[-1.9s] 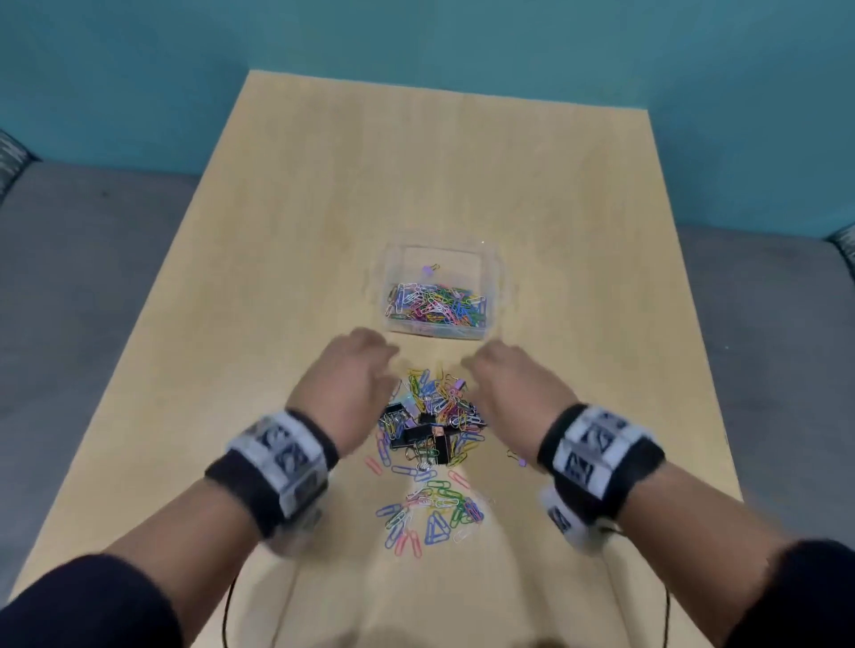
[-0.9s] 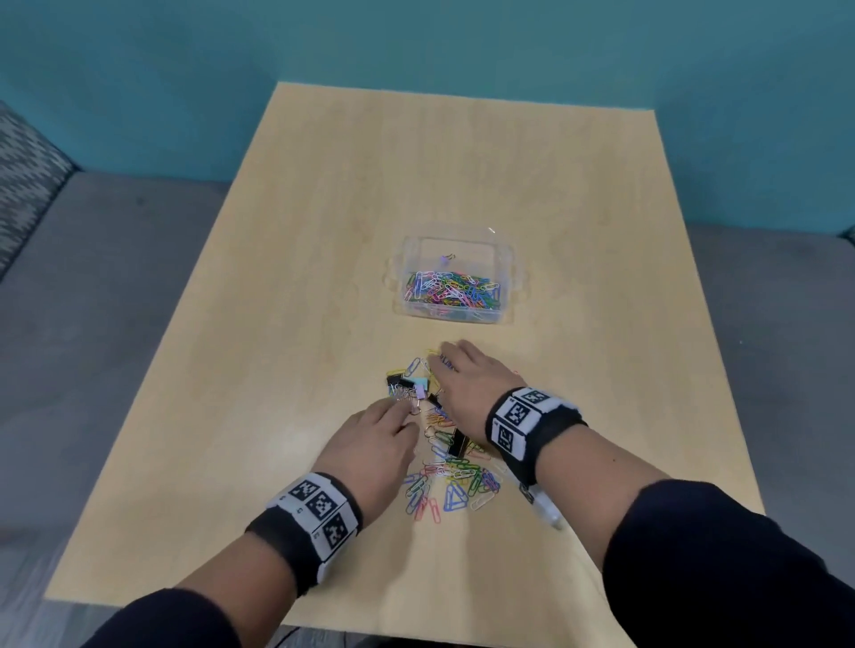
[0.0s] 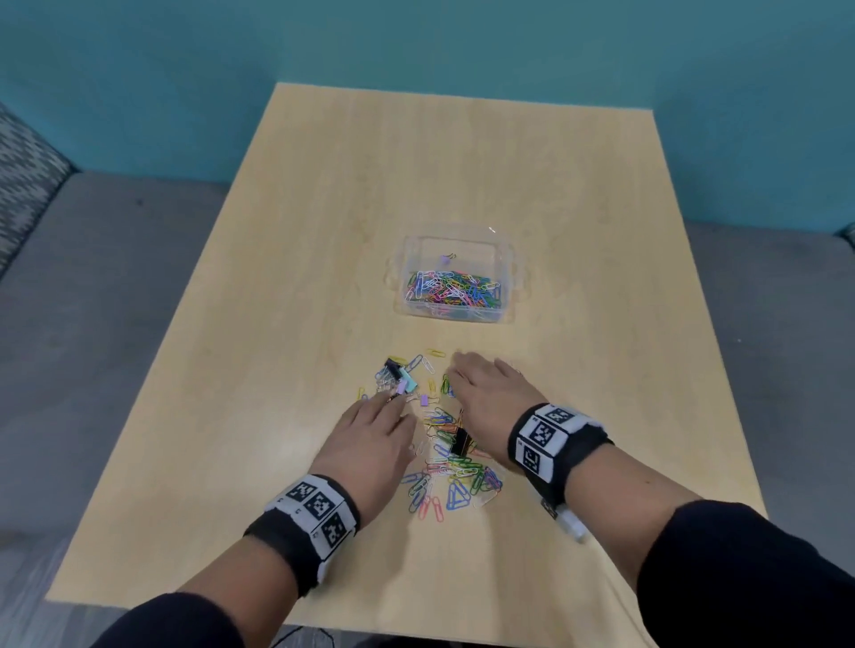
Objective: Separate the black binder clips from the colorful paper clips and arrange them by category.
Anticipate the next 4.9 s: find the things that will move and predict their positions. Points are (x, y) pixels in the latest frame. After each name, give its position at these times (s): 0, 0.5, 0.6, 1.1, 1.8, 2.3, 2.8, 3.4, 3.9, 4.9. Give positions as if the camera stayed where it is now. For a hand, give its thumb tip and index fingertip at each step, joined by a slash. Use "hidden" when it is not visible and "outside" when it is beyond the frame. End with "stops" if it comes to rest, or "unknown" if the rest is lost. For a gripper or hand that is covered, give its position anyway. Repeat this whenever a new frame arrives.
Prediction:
pile of colorful paper clips: (448, 470) (449, 472) (448, 473) (442, 470) (494, 409) (475, 426) (465, 434) (466, 435) (468, 432) (480, 429)
small black binder clip: (391, 365) (382, 349) stops
large black binder clip: hidden hidden hidden hidden (379, 437) (375, 434) (351, 432) (347, 422) (347, 422) hidden
medium black binder clip: hidden hidden hidden hidden (365, 428) (361, 424) (343, 420) hidden hidden hidden
left hand: (405, 455)/(404, 428) (409, 438)/(399, 405) (403, 442)/(389, 418) (415, 463)/(419, 435) (406, 513)/(405, 486) (375, 491)/(380, 471) (358, 508)/(368, 460) (369, 500)/(373, 472) (353, 504)/(359, 462) (345, 454)/(346, 438)
right hand: (470, 408)/(450, 366) (462, 397)/(443, 352) (449, 402)/(433, 359) (465, 452)/(445, 404) (437, 490)/(421, 434) (435, 477)/(400, 433) (448, 488)/(410, 440) (447, 494)/(406, 446) (442, 492)/(413, 437) (393, 501)/(364, 453)

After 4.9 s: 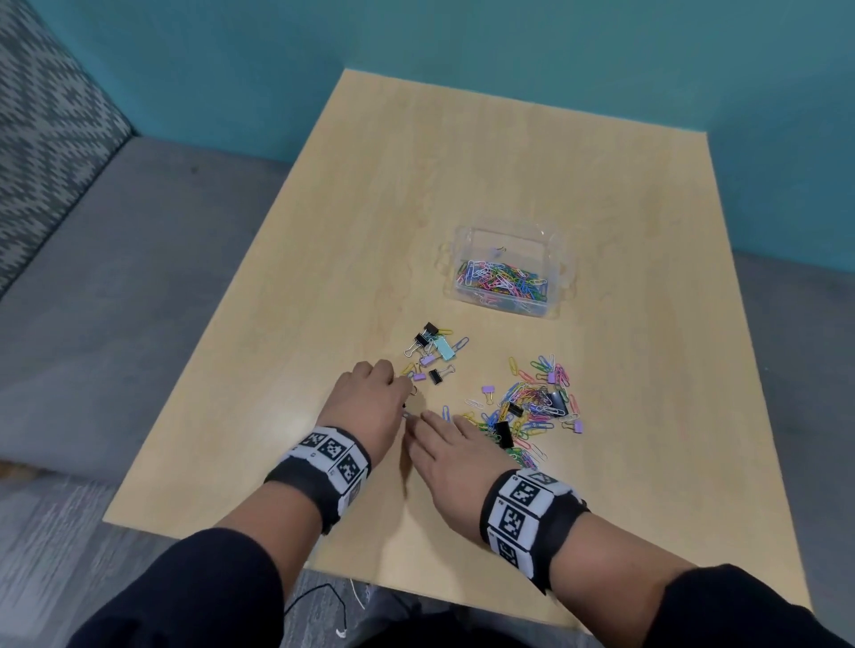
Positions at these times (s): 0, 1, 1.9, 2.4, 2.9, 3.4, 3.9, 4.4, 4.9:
pile of colorful paper clips: (525, 412) (536, 397) (518, 414) (520, 420) (531, 404) (477, 454) stops
light blue binder clip: (444, 347) (444, 347) (444, 347) (444, 347) (444, 347) (444, 347) (442, 373) (425, 374) (425, 374)
left hand: (389, 422)/(391, 407) (341, 446)/(369, 421) (396, 444)/(433, 415) (416, 419)/(441, 387) (406, 408)/(435, 371) (387, 423)/(406, 402) (406, 406)/(418, 368) (408, 375)/(418, 354) (411, 368)/(426, 331)
right hand: (434, 470)/(408, 423) (420, 426)/(398, 373) (468, 504)/(442, 457) (446, 490)/(426, 443) (463, 485)/(446, 449) (478, 396)/(455, 346) (473, 398)/(455, 360) (461, 386)/(437, 341) (456, 382)/(431, 336)

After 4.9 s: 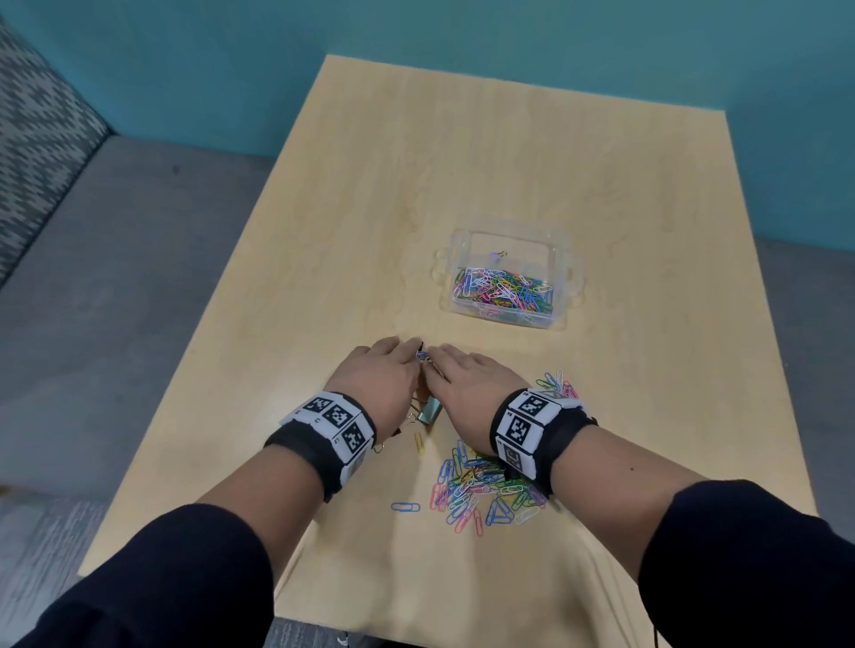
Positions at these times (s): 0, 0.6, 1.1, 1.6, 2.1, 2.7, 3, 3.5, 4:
pile of colorful paper clips: (481, 486) (469, 488) (469, 495) (480, 482) (496, 469) (513, 462) (509, 464) (512, 453) (498, 469)
small black binder clip: (421, 350) (401, 347) stops
large black binder clip: (511, 467) (511, 467) (511, 467) (511, 467) (508, 467) (513, 469) (511, 464) (494, 470) (487, 448)
small purple binder clip: (491, 418) (491, 418) (491, 418) (491, 418) (491, 418) (498, 396) (452, 373) stops
left hand: (406, 392)/(421, 351) (401, 447)/(400, 430) (402, 508)/(400, 485) (434, 531)/(427, 476) (462, 501)/(458, 447) (471, 437)/(502, 397) (440, 458)/(463, 414) (460, 460)/(476, 422) (458, 476)/(468, 450)
right hand: (455, 407)/(427, 356) (479, 457)/(456, 398) (462, 431)/(441, 372) (519, 439)/(514, 387) (532, 499)/(513, 450) (552, 555)/(525, 498) (543, 534)/(517, 484) (536, 547)/(512, 499) (529, 527)/(508, 467)

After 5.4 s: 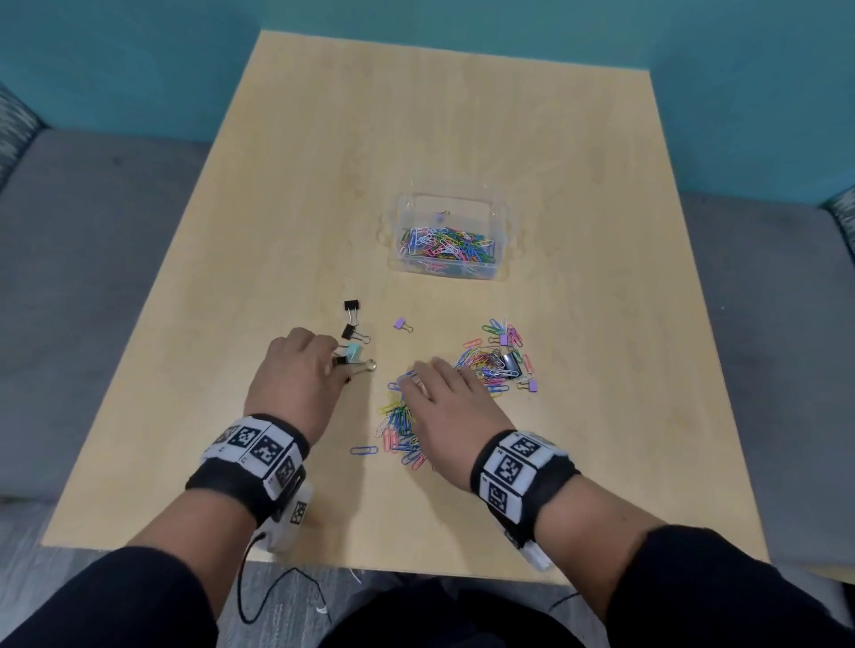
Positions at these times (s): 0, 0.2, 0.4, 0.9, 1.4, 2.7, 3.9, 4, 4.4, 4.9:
pile of colorful paper clips: (417, 412) (448, 391) (440, 399) (422, 418) (462, 396) (477, 374) (477, 406) (480, 406) (488, 403) (451, 423)
small black binder clip: (469, 376) (469, 376) (469, 376) (469, 376) (469, 376) (434, 372) (382, 359) stops
small purple binder clip: (399, 323) (399, 323) (399, 323) (404, 344) hidden (373, 336) stops
left hand: (341, 369)/(331, 358) (316, 374)/(321, 361) (364, 471)/(361, 456) (371, 487)/(378, 445) (407, 387)/(422, 340) (417, 428)/(436, 409) (444, 403)/(480, 371) (449, 409)/(488, 371) (463, 407)/(496, 365) (404, 397)/(447, 362)
right hand: (425, 424)/(412, 383) (405, 440)/(400, 390) (403, 422)/(403, 389) (403, 413)/(398, 366) (429, 495)/(424, 442) (456, 428)/(438, 396) (508, 437)/(507, 392) (516, 434)/(511, 387) (531, 448)/(519, 400) (534, 450)/(516, 410)

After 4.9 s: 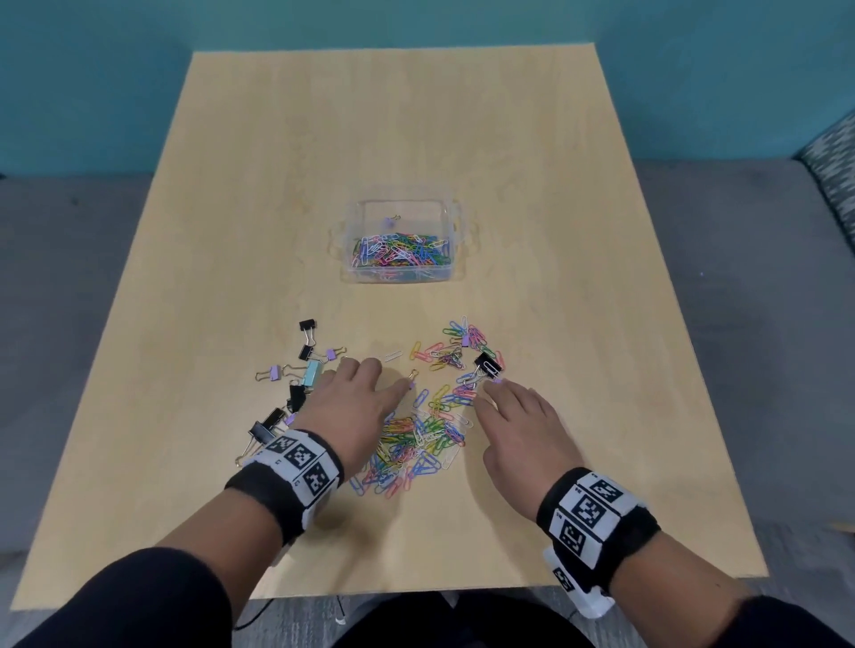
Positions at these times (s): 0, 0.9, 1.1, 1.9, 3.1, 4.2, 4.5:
pile of colorful paper clips: (417, 434) (436, 434) (436, 435) (426, 437) (419, 435) (417, 435) (442, 427)
large black binder clip: (488, 365) (488, 365) (488, 365) (488, 365) hidden (479, 374) (479, 389)
left hand: (366, 414)/(407, 372) (432, 409)/(433, 370) (426, 411)/(427, 377) (407, 404)/(421, 384) (385, 400)/(403, 358) (373, 423)/(381, 380) (408, 446)/(420, 409)
right hand: (504, 452)/(483, 412) (504, 481)/(484, 442) (512, 469)/(491, 433) (537, 446)/(522, 407) (466, 378)/(468, 346) (496, 444)/(485, 402) (495, 470)/(481, 426)

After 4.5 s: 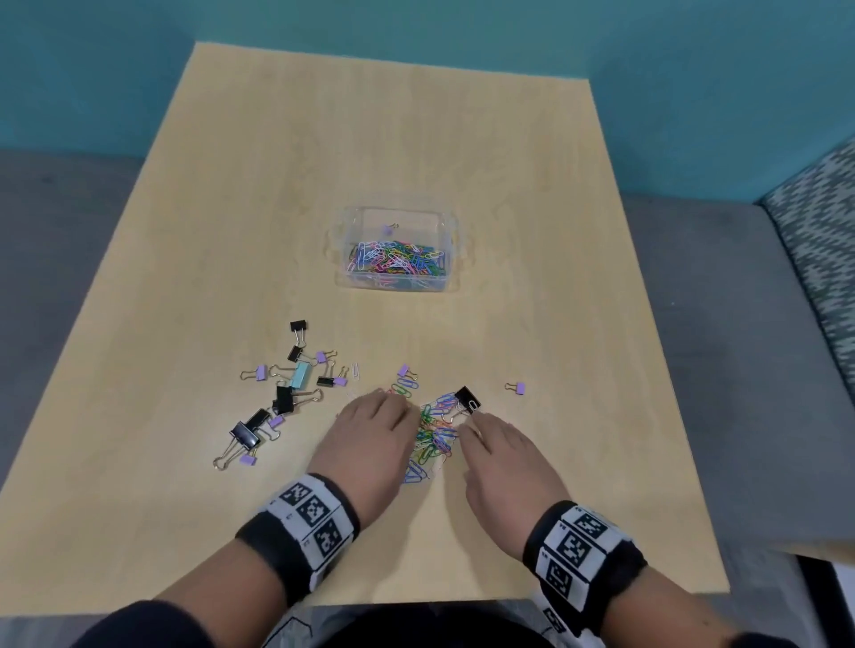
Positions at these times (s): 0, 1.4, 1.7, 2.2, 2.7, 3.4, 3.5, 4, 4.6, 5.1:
pile of colorful paper clips: (430, 436) (416, 440) (418, 434) (402, 438) (395, 445) (393, 453) (392, 454) (389, 435) (399, 442) (392, 441)
large black binder clip: (468, 399) (476, 347) stops
left hand: (395, 453)/(409, 417) (393, 363)/(398, 354) (391, 440)/(383, 398) (373, 455)/(377, 409) (377, 454)/(381, 417) (356, 471)/(362, 433) (347, 468)/(341, 431) (386, 453)/(380, 403) (365, 447)/(373, 448) (370, 438)/(367, 444)
right hand: (480, 482)/(468, 436) (486, 480)/(471, 431) (456, 450)/(446, 405) (433, 458)/(415, 411) (425, 458)/(404, 424) (449, 481)/(422, 437) (459, 477)/(433, 432) (405, 454)/(397, 405) (454, 446)/(416, 428) (434, 432)/(424, 436)

